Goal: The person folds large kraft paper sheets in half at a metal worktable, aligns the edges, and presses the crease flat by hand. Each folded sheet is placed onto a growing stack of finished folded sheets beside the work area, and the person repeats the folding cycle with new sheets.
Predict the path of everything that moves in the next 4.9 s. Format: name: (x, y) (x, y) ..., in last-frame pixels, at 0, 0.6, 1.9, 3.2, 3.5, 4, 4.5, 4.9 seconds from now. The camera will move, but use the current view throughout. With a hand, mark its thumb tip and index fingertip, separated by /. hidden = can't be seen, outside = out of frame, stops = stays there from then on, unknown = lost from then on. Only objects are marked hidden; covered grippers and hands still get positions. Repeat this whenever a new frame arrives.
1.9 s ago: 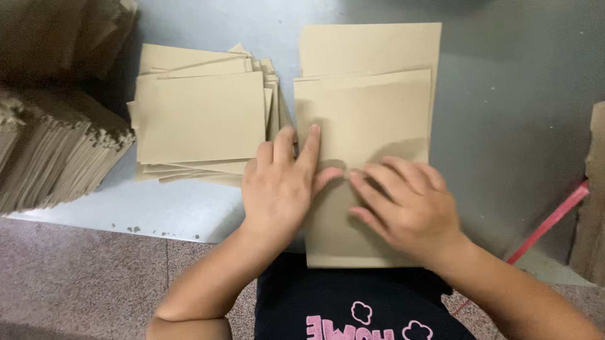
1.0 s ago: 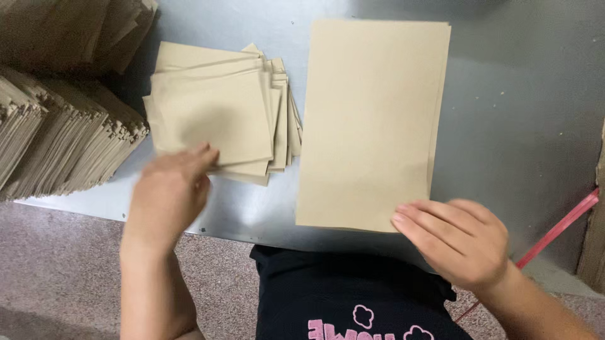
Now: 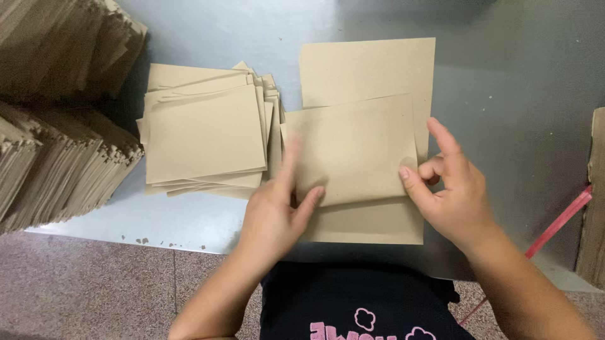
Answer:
kraft paper sheet: (352, 153) (352, 153) (288, 124) (213, 142) stops
kraft paper sheet: (367, 74) (367, 74) (367, 74) (365, 140) (367, 130) (370, 122) stops
left hand: (319, 192)/(297, 141) (330, 214)/(327, 181) (264, 188)/(283, 157) (326, 228)/(330, 218) (329, 192)/(324, 167) (324, 128)/(323, 117) (349, 153)/(316, 119) (340, 171)/(340, 133)
right hand: (405, 172)/(431, 126) (349, 233)/(342, 202) (393, 237)/(396, 197) (401, 233)/(389, 220) (427, 200)/(429, 166) (410, 132)/(453, 83) (366, 172)/(371, 160) (429, 197)/(439, 174)

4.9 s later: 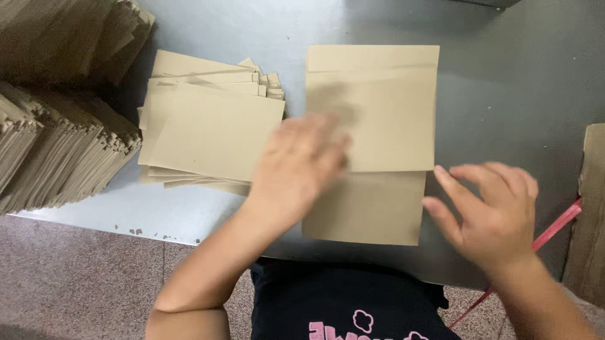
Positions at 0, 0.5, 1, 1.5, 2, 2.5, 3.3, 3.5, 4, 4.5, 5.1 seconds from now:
kraft paper sheet: (372, 121) (367, 130) (366, 132) (339, 127) (211, 126) stops
kraft paper sheet: (366, 208) (366, 208) (366, 208) (346, 213) (361, 167) (370, 138) (371, 144) (369, 143) (369, 190) (369, 149) (366, 152)
left hand: (341, 170)/(343, 133) (342, 195)/(358, 170) (263, 148)/(266, 123) (283, 160)/(293, 146) (320, 272)/(340, 238) (337, 253)/(355, 234) (332, 244)/(345, 228) (324, 229)/(344, 211) (321, 213)/(327, 196) (332, 182)/(322, 142) (330, 207)/(349, 178)
right hand: (426, 201)/(438, 179) (415, 134)/(424, 102) (425, 208)/(422, 194) (373, 254)/(371, 214) (380, 249)/(380, 204) (369, 249)/(367, 220) (379, 246)/(372, 219) (377, 259)/(371, 221) (425, 244)/(418, 212) (420, 192)/(445, 146) (427, 217)/(430, 185)

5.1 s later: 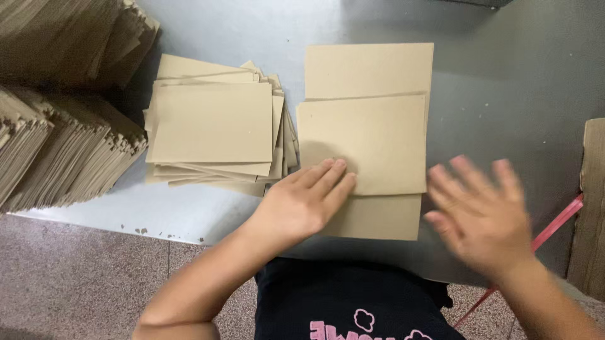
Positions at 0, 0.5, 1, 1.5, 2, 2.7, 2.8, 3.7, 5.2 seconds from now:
kraft paper sheet: (362, 145) (247, 118) (220, 151) (223, 175) hidden hidden hidden hidden hidden
stack of folded kraft sheets: (218, 125) (218, 125) (204, 123) (220, 158) (175, 179) (223, 192) (224, 187) (228, 218) (231, 178)
left hand: (329, 201)/(347, 173) (214, 219)/(156, 199) (188, 163)/(194, 151) (190, 177)/(173, 164) (159, 259)/(47, 233) (234, 251)/(118, 192) (229, 246)/(113, 187) (213, 253)/(140, 234) (228, 209)/(161, 186)
right hand: (425, 211)/(428, 179) (311, 164)/(285, 151) (212, 136)/(211, 65) (222, 149)/(234, 102) (230, 180)/(199, 138) (248, 211)/(212, 108) (248, 213)/(217, 120) (254, 228)/(210, 128) (250, 181)/(231, 146)

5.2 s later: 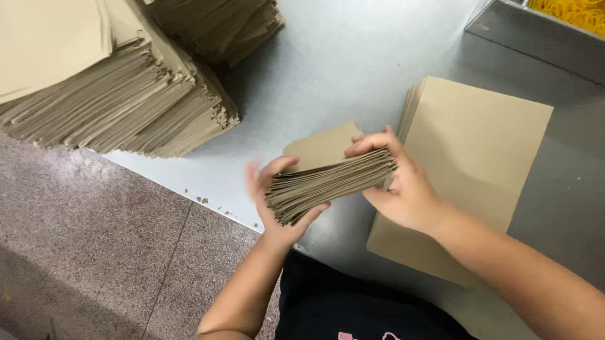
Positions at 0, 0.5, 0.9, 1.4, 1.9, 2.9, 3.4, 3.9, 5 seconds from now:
stack of folded kraft sheets: (328, 177) (323, 166) (381, 182) (419, 152) (294, 179) (313, 123) (348, 119) stops
kraft paper sheet: (463, 172) (463, 172) (463, 172) (463, 172) (463, 172) (463, 172) (470, 179) (475, 176) (463, 179)
left hand: (322, 205)/(272, 166) (321, 189)/(302, 171) (339, 198)/(330, 187) (340, 216)/(317, 213) (271, 201)/(250, 180) (302, 114)/(284, 96) (396, 225)/(398, 205) (412, 262)/(417, 253) (419, 190)/(414, 153)
right hand: (352, 185)/(355, 148) (356, 173)/(362, 125) (290, 252)/(311, 167) (317, 194)/(366, 209) (333, 238)/(377, 146) (436, 282)/(446, 253) (445, 284)/(454, 256) (451, 282)/(454, 254) (511, 223)/(553, 186)

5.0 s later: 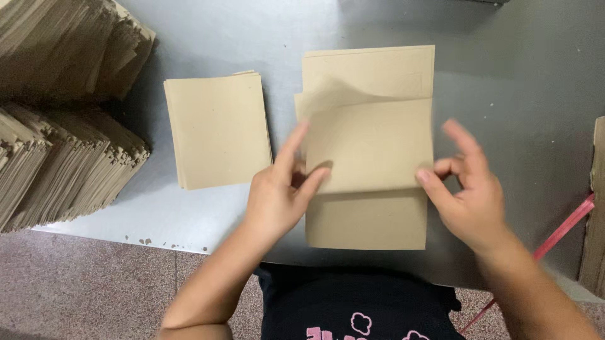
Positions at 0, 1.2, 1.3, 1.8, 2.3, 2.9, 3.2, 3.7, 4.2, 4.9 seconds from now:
stack of folded kraft sheets: (218, 130) (218, 130) (218, 130) (218, 130) (218, 130) (224, 132) (246, 125) (252, 110) stops
kraft paper sheet: (369, 146) (358, 135) (361, 139) (355, 144) (286, 132) (220, 131) (242, 126) (253, 110) stops
kraft paper sheet: (367, 220) (367, 220) (367, 220) (367, 220) (367, 220) (367, 220) (367, 220) (367, 144) (369, 142) (361, 136)
left hand: (325, 174)/(308, 138) (335, 194)/(349, 169) (334, 193)/(342, 172) (233, 155)/(219, 128) (263, 147)/(240, 107) (212, 145)/(159, 104) (231, 140)/(186, 102) (321, 229)/(316, 190) (309, 210)/(319, 195) (326, 159)/(317, 135)
right hand: (424, 176)/(451, 128) (405, 198)/(411, 179) (405, 197)/(402, 170) (339, 250)/(332, 214) (355, 248)/(345, 221) (371, 259)/(355, 226) (375, 260)/(360, 225) (376, 247)/(372, 235) (420, 241)/(402, 202) (406, 150)/(418, 119)

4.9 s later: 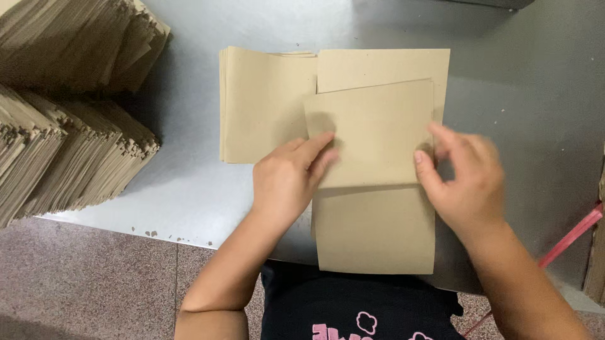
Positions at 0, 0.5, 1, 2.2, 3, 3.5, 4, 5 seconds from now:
kraft paper sheet: (372, 137) (377, 144) (378, 145) (377, 133) (383, 139) (323, 148) (259, 112) (257, 114)
kraft paper sheet: (374, 227) (374, 227) (374, 227) (374, 227) (374, 227) (389, 196) (377, 174) (383, 152)
left hand: (336, 158)/(328, 134) (328, 187)/(316, 147) (325, 171)/(311, 146) (330, 169)/(310, 130) (346, 190)/(343, 153) (276, 175)/(286, 168) (239, 111)/(229, 90) (346, 240)/(341, 228)
right hand: (417, 152)/(430, 122) (421, 206)/(415, 182) (414, 178)/(421, 156) (334, 205)/(338, 175) (446, 203)/(451, 182) (395, 250)/(394, 226) (380, 275)/(373, 244) (387, 250)/(379, 227)

